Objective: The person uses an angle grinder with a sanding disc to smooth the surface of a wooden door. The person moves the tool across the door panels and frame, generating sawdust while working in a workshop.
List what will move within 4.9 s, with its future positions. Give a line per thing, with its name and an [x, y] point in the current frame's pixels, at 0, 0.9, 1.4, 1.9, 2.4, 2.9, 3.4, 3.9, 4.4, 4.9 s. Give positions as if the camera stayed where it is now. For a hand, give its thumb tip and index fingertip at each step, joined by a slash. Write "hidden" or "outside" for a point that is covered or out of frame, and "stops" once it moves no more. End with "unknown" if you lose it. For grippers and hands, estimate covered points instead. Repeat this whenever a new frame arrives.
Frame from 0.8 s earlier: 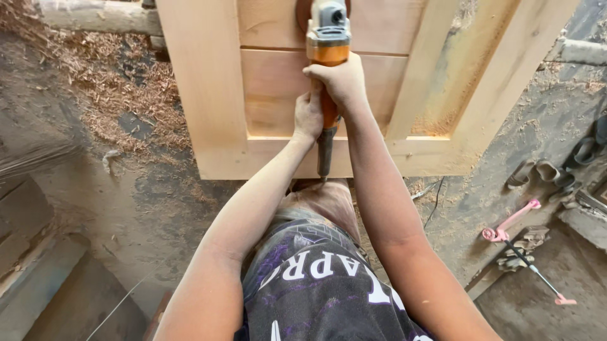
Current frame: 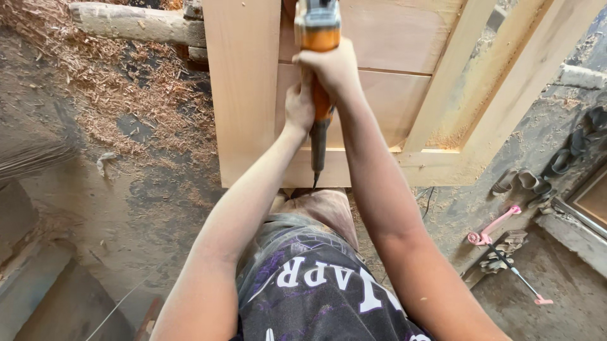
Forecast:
orange angle grinder: [321, 55] [306, 78] [425, 64] [374, 67] [313, 30] [306, 36] [296, 78] [318, 7] [310, 52] [398, 36]
black power cord: hidden hidden [244, 169] [164, 100] [194, 87] stops
left hand: [307, 70]/[323, 88] [298, 107]/[315, 115] [185, 186]/[182, 188] [12, 3]/[29, 7] [286, 60]/[286, 62] [292, 56]/[305, 73] [285, 95]/[301, 103] [299, 13]/[317, 38] [302, 69]/[318, 76] [383, 41]/[381, 69]
right hand: [298, 54]/[308, 51] [288, 82]/[295, 71] [442, 28]/[428, 19] [367, 47]/[365, 38] [294, 18]/[301, 12] [282, 42]/[291, 38] [276, 85]/[285, 78] outside [291, 52]/[300, 40] [382, 20]/[385, 20]

